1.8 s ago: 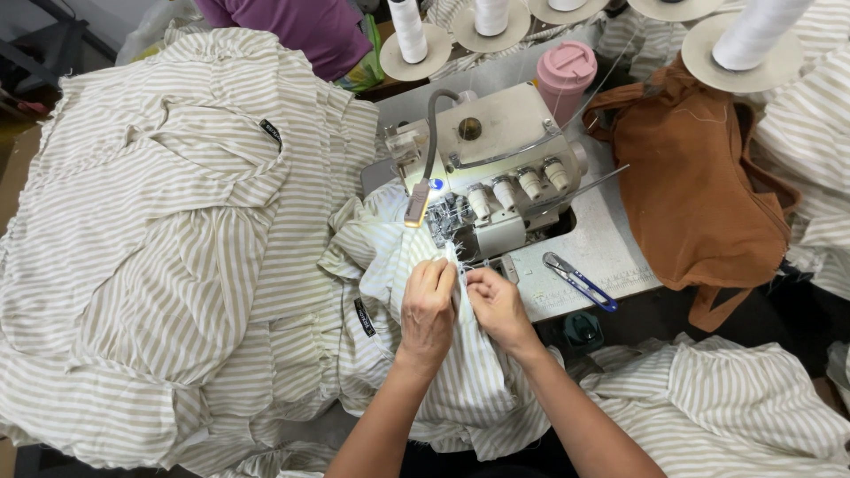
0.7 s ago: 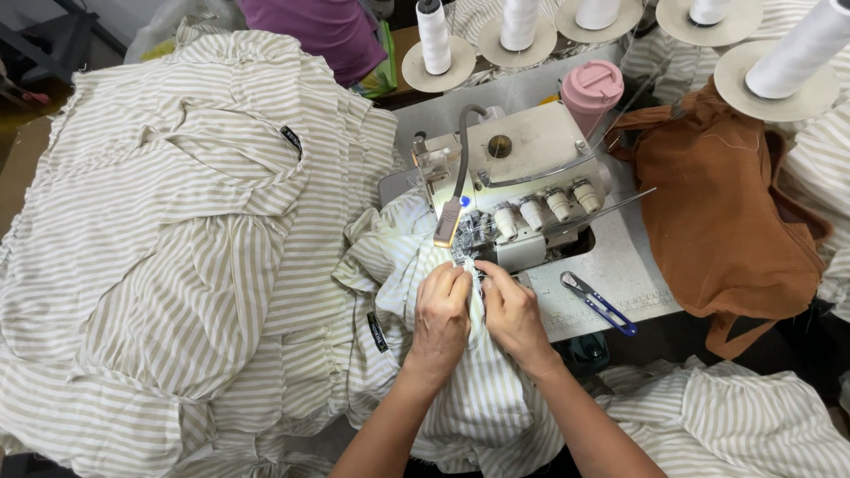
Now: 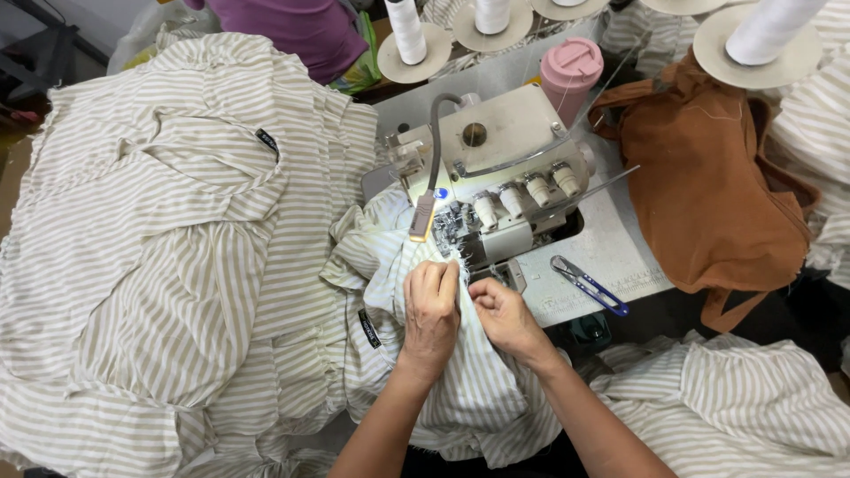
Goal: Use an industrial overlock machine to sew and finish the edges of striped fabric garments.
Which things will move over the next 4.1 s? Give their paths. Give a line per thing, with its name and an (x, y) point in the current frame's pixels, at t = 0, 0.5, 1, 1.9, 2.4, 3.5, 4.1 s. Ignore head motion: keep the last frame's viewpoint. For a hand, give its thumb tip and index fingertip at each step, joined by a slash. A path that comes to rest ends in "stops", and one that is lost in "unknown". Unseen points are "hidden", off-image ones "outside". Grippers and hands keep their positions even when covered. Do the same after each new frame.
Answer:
left hand: (449, 275)/(458, 263) (476, 289)/(458, 266) (477, 275)/(454, 252) (455, 272)/(455, 259) (453, 278)/(452, 258) (449, 268)/(455, 263) (459, 276)/(457, 268)
right hand: (468, 298)/(463, 291) (447, 388)/(450, 363) (444, 434)/(457, 456) (489, 343)/(492, 363) (479, 361)/(479, 356) (468, 267)/(474, 277) (467, 269)/(471, 279)

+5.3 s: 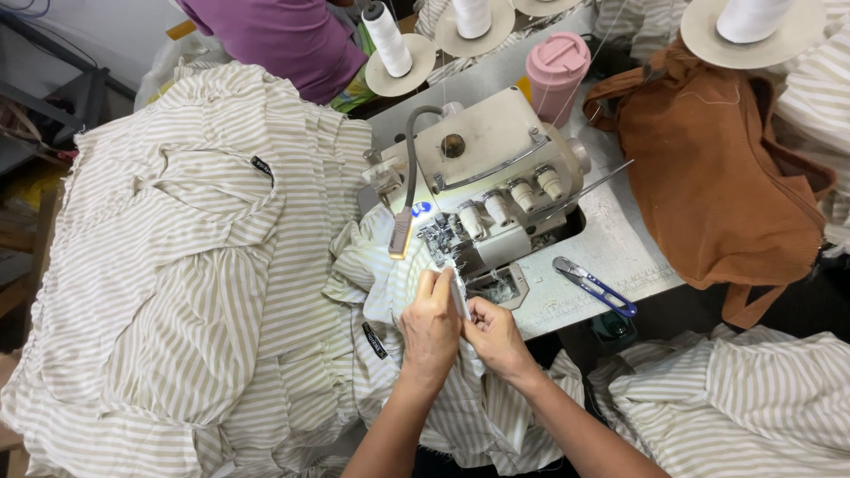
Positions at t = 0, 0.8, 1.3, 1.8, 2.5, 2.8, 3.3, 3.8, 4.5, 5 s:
left hand: (444, 292)/(453, 270) (440, 292)/(452, 263) (441, 278)/(446, 271) (441, 274)/(444, 267) (447, 279)/(453, 268) (448, 289)/(455, 269) (448, 285)/(452, 267) (467, 273)/(448, 264) (449, 280)/(447, 262) (443, 282)/(444, 262)
right hand: (451, 317)/(457, 324) (458, 310)/(464, 319) (454, 304)/(464, 300) (455, 269)/(467, 274) (454, 295)/(462, 300) stops

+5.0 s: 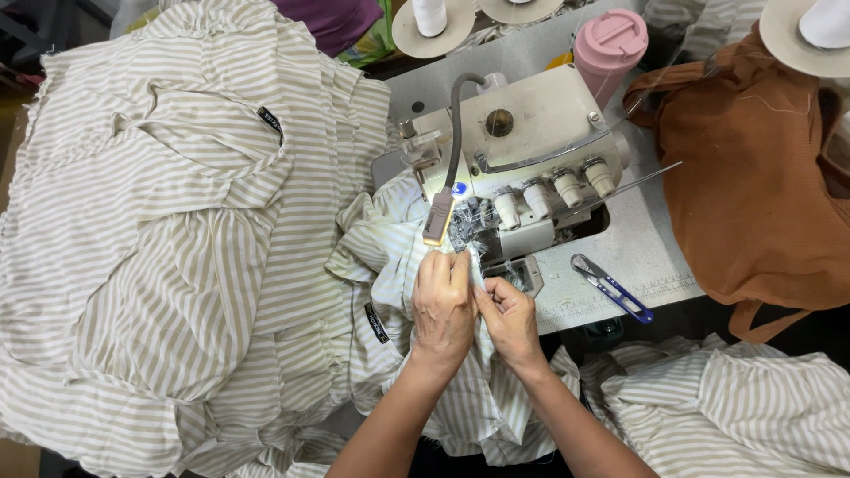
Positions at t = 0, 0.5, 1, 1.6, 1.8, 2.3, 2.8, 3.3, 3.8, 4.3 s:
beige-and-white striped garment: (438, 327) (441, 328) (443, 327) (431, 312) (406, 302) (408, 307) (397, 303) stops
left hand: (462, 275)/(466, 254) (463, 272)/(465, 259) (473, 263)/(472, 265) (334, 310)/(334, 308) (279, 217)/(289, 210) (393, 228)/(376, 214) (427, 263)/(422, 261) (441, 245)/(430, 247) (423, 236)/(425, 242) (436, 246)/(431, 245)
right hand: (477, 288)/(472, 297) (478, 285)/(474, 296) (477, 284)/(471, 295) (524, 462)/(475, 454) (448, 423)/(429, 399) (460, 322)/(458, 316) (364, 335)/(368, 325) (423, 305)/(429, 304) (448, 276)/(454, 268) (452, 284)/(458, 286)

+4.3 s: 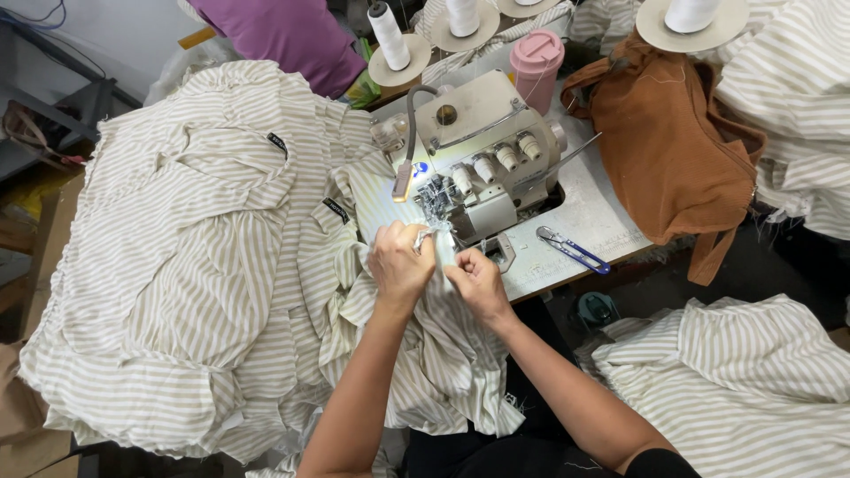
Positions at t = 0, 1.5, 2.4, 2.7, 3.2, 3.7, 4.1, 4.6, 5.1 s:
left hand: (429, 237)/(424, 236) (442, 261)/(441, 237) (446, 305)/(417, 281) (421, 316)/(422, 315) (402, 304)/(395, 297) (426, 291)/(434, 279) (436, 292)/(433, 277) (393, 255)/(385, 260) (441, 256)/(443, 238)
right hand: (446, 269)/(451, 270) (453, 267)/(445, 270) (460, 273)/(458, 267) (444, 270)/(442, 286) (446, 268)/(452, 281) (451, 270)/(453, 268) stops

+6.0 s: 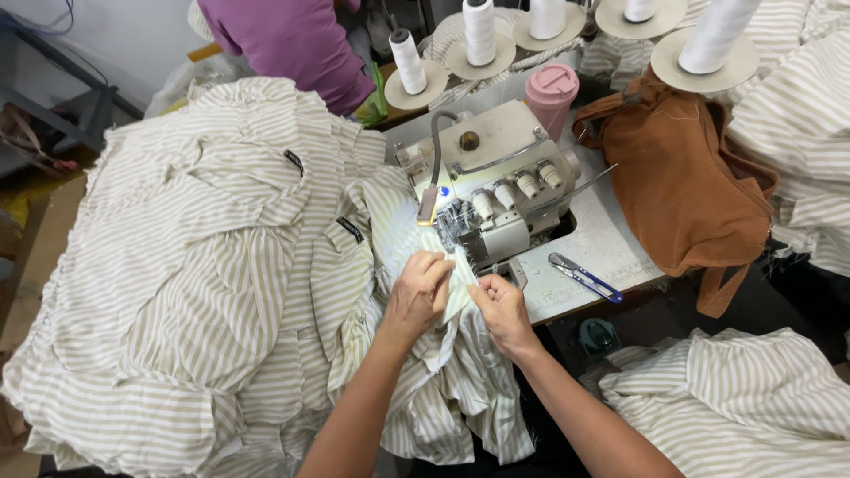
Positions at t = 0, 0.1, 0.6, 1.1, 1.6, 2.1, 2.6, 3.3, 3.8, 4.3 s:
left hand: (448, 273)/(455, 266) (447, 270)/(453, 265) (440, 260)/(441, 254) (447, 388)/(447, 381) (379, 334)/(373, 325) (332, 312)/(322, 298) (455, 297)/(460, 279) (417, 300)/(405, 285) (385, 299)/(391, 299) (412, 299)/(420, 287)
right hand: (472, 286)/(469, 290) (470, 283)/(468, 286) (467, 275)/(474, 273) (465, 314)/(456, 315) (467, 299)/(468, 311) (469, 300)/(472, 309) (472, 302)/(474, 311) (470, 317)/(471, 328) (481, 308)/(482, 316) (481, 300)/(479, 306)

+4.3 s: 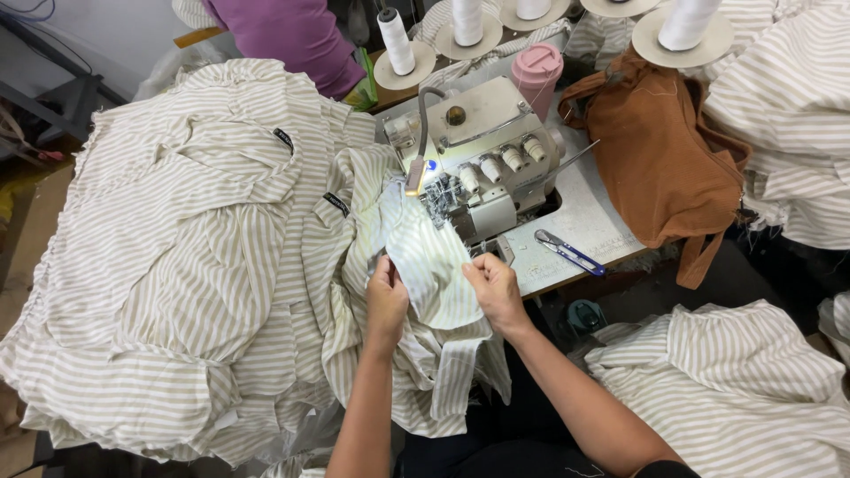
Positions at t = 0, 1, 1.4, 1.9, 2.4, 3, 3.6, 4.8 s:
beige-and-white striped garment: (396, 285) (396, 286) (396, 284) (399, 291) (403, 290) (402, 288) (404, 294) (383, 311)
left hand: (399, 265)/(407, 253) (407, 292)/(409, 300) (406, 263)/(398, 249) (460, 276)/(459, 262) (451, 269)/(455, 251) (448, 255)/(452, 245) (445, 249)/(443, 241) (462, 424)/(473, 413)
right hand: (467, 265)/(465, 272) (463, 260)/(459, 267) (457, 271)/(457, 273) (458, 273)/(453, 274) (462, 271)/(462, 277) (462, 258)/(460, 267) (461, 259)/(464, 272) (465, 387)/(464, 384)

